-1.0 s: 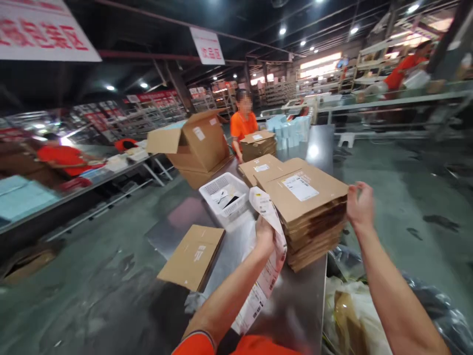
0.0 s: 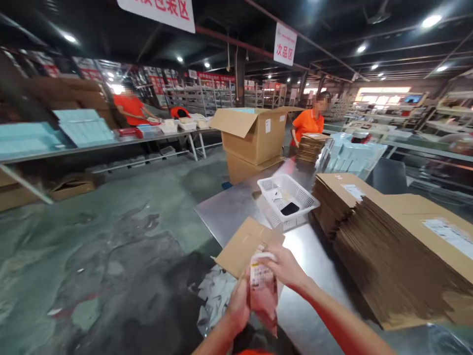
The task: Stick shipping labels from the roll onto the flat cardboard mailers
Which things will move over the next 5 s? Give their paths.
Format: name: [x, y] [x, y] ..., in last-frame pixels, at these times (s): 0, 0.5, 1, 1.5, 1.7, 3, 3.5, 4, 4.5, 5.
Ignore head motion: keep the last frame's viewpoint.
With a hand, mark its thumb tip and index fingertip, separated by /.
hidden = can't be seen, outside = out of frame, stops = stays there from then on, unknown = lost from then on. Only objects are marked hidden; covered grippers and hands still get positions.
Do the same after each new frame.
strip of shipping labels: [263, 286] [209, 254] [214, 273] [234, 268] [232, 267] [215, 245] [208, 243] [229, 264] [237, 298] [214, 272]
flat cardboard mailer: [248, 247] [248, 247] [248, 247] [248, 247] [248, 247] [239, 245] [237, 244] [251, 250] [305, 300] [305, 300]
left hand: [252, 266]/[260, 271] [212, 253]/[215, 256] [220, 262]/[218, 265] [226, 284]/[225, 282] [218, 288]/[216, 288] [209, 242]/[209, 245] [208, 244]/[204, 247] [223, 265]/[222, 272] [232, 305]/[231, 309] [216, 267]/[211, 271]
right hand: [258, 257]/[262, 262] [212, 243]/[215, 238] [220, 259]/[222, 269] [248, 245]/[250, 251] [248, 241]/[253, 240] unknown

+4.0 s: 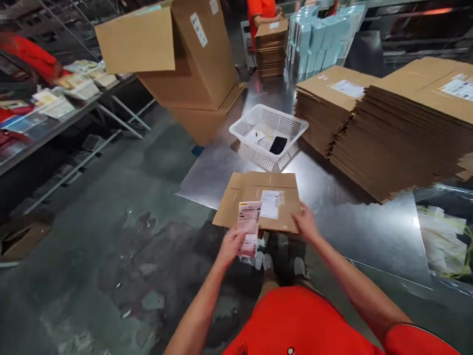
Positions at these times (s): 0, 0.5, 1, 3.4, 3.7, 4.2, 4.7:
strip of shipping labels: [248, 227] [271, 250] [238, 239] [248, 245] [219, 221] [254, 238] [299, 218]
flat cardboard mailer: [260, 201] [322, 215] [322, 215] hidden hidden hidden hidden
flat cardboard mailer: hidden hidden hidden [242, 191] [242, 191] [293, 210] [331, 217]
left hand: [244, 232]/[245, 236] [270, 258]/[269, 258] [236, 234]/[235, 239] [247, 251]/[247, 258] [218, 225]/[222, 228] [255, 242]/[258, 245] [305, 215]/[299, 220]
right hand: [293, 214]/[298, 203] [274, 235]/[274, 228] [238, 220]/[244, 224] [244, 195]/[245, 183] [233, 204]/[236, 192] [319, 209]/[323, 202] [345, 207]/[348, 211]

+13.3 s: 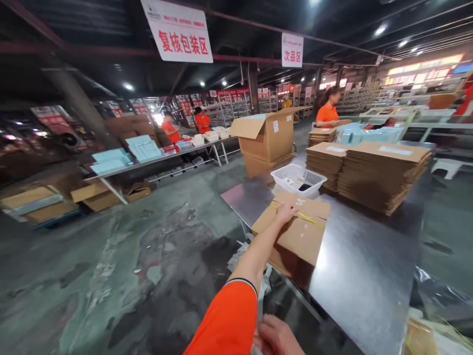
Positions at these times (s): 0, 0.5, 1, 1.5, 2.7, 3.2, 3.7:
strip of shipping labels: hidden [280, 276] [275, 248] [278, 246] [284, 228] [288, 227] [292, 225]
yellow plastic strap: [302, 216] [297, 214] [297, 214] [297, 214] [306, 228] [301, 229] hidden
left hand: [299, 209]/[298, 214] [270, 261]/[258, 239] [271, 240]/[259, 225] [273, 259]/[270, 255] [291, 224]/[287, 221] unknown
right hand: [253, 342]/[253, 349] [291, 242]/[286, 245] [280, 227]/[277, 232] [291, 212]/[290, 218] [322, 251]/[319, 244] [319, 255]/[319, 250] unknown

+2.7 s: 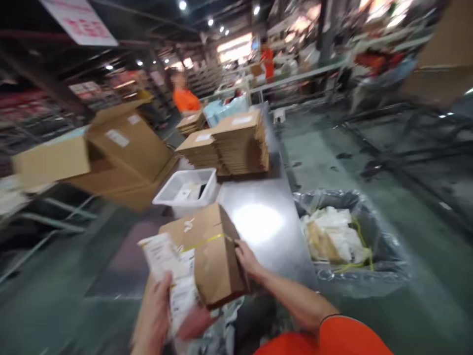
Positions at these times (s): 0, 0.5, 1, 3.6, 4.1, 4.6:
strip of shipping labels: [174, 281] [176, 275] [178, 270] [180, 270] [183, 269] [194, 267]
bundle of flat cardboard mailers: [198, 258] [201, 242] hidden [203, 252] stops
yellow plastic strap: [211, 240] [210, 241] hidden [320, 206] [312, 216] hidden
flat cardboard mailer with white print: [191, 256] [194, 240] hidden [193, 250] stops

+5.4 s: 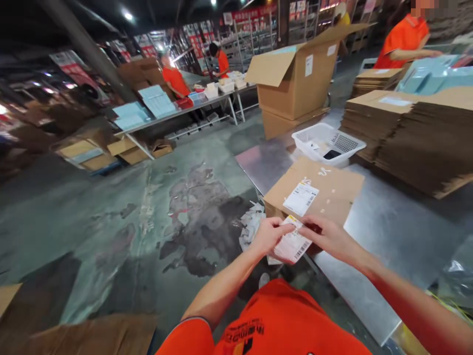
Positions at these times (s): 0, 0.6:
strip of shipping labels: [293, 240] [283, 224]
flat cardboard mailer with white print: [314, 195] [323, 201]
left hand: [292, 225]/[283, 232] [286, 212]/[283, 218]
right hand: [305, 222]/[305, 224] [360, 215]/[366, 209]

